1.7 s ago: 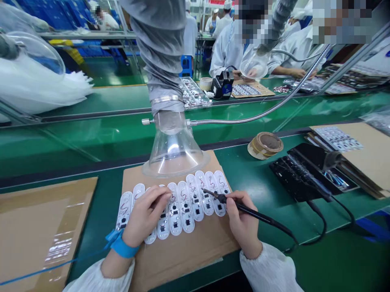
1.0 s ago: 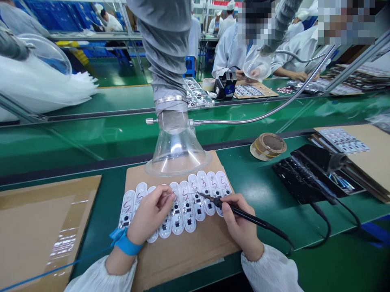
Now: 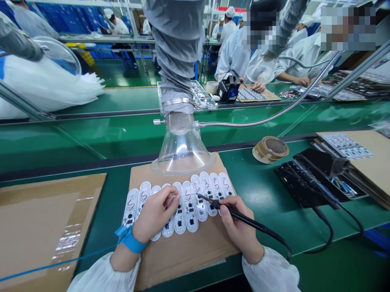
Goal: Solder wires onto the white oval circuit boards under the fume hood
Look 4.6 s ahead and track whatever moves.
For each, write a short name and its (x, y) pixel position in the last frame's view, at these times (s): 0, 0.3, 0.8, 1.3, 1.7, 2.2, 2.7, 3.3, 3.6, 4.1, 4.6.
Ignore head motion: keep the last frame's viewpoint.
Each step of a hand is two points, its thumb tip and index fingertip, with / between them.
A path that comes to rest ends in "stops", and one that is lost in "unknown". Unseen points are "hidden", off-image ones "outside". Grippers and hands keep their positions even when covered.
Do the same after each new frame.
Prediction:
black soldering iron: (232, 212) (235, 215) (227, 217) (224, 218) (224, 219) (223, 219) (224, 220) (222, 215) (218, 217) (214, 216) (213, 215)
thin silver solder wire: (186, 195) (184, 197) (179, 200) (178, 201) (178, 200) (179, 201) (175, 200) (171, 198) (170, 198) stops
left hand: (178, 195)/(177, 200) (167, 196)/(167, 202) (168, 200)/(170, 204) (167, 200)/(170, 204) (168, 201)/(171, 203) (168, 201)/(170, 205) (164, 198)/(166, 201) (143, 192)/(141, 195) (150, 194)/(153, 197) (155, 195)/(158, 199) (156, 196)/(159, 199)
right hand: (221, 204)/(219, 205) (225, 207)/(222, 207) (216, 211)/(215, 211) (214, 211)/(212, 211) unknown

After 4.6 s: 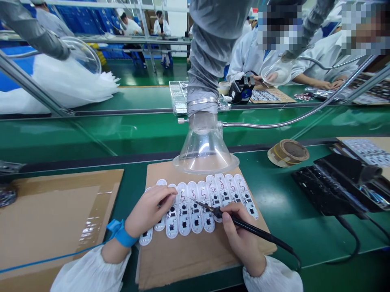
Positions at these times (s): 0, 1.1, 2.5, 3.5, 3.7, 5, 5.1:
thin silver solder wire: (185, 196) (184, 196) (183, 199) (183, 198) (183, 199) (172, 186) (164, 180)
left hand: (174, 195)/(176, 198) (173, 195)/(174, 199) (173, 197)/(172, 203) (173, 197)/(172, 204) (172, 197)/(171, 204) (156, 185)/(161, 186) (149, 180)/(155, 181)
right hand: (224, 210)/(222, 213) (227, 210)/(223, 213) (223, 210)/(220, 213) (225, 210)/(221, 212) (225, 209)/(222, 212) (236, 208)/(231, 211) (234, 209)/(230, 211)

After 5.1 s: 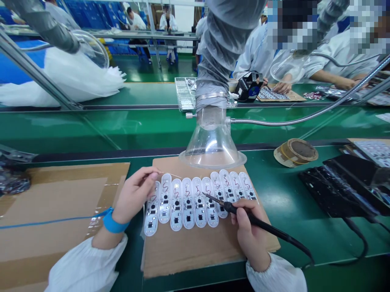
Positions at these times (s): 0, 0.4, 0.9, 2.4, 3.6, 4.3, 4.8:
black soldering iron: (243, 214) (232, 217) (230, 217) (225, 217) (213, 221) stops
thin silver solder wire: (170, 174) (173, 191) (179, 195) (178, 192) (162, 192) (165, 196) (166, 195)
left hand: (155, 174)/(160, 175) (160, 186)/(160, 191) (167, 192)/(167, 199) (167, 189)/(170, 194) (150, 188)/(149, 192) (154, 192)/(152, 196) (155, 192)/(153, 197)
right hand: (239, 205)/(235, 208) (225, 208)/(221, 210) (219, 207)/(216, 209) (215, 209)/(211, 208) (201, 213)/(203, 210) (203, 213)/(205, 213) (201, 212)/(201, 213)

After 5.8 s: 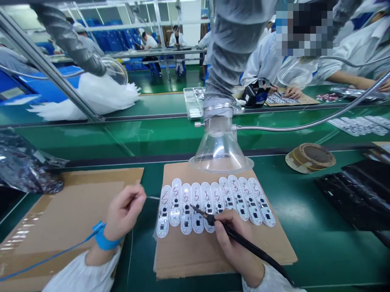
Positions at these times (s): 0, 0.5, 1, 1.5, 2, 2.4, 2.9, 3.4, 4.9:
black soldering iron: (225, 229) (231, 234) (231, 234) (221, 225) (219, 227) (217, 226) (221, 224) (209, 216) (206, 215)
thin silver solder wire: (154, 198) hidden hidden hidden (172, 200) (172, 199) (172, 197) (167, 193) (165, 194)
right hand: (216, 219)/(216, 221) (219, 222)/(216, 225) (221, 222)/(216, 223) (211, 216)/(211, 216) (208, 217)/(208, 219) (208, 217)/(207, 219) (213, 215)/(213, 218) (199, 205)/(199, 208) (196, 206)/(196, 210)

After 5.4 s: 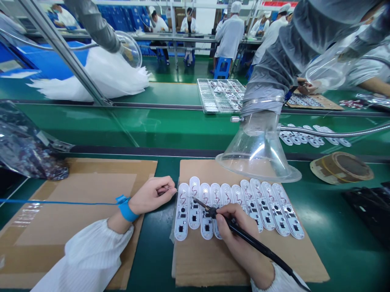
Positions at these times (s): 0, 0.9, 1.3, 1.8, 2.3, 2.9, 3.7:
black soldering iron: (231, 225) (230, 234) (224, 236) (221, 234) (224, 234) (217, 233) (231, 234)
thin silver solder wire: (183, 194) (171, 199) (172, 200) (175, 201) (174, 200) (173, 200) (169, 179)
left hand: (176, 189)/(168, 194) (170, 194)/(155, 197) (169, 197)/(156, 199) (171, 197)/(158, 199) (169, 196)/(155, 197) (169, 197)/(156, 199) (163, 176)/(155, 181)
right hand: (218, 213)/(217, 216) (218, 224)/(217, 225) (212, 224)/(212, 226) (210, 224)/(210, 226) (212, 223)/(211, 225) (205, 221)/(204, 224) (220, 223)/(219, 224)

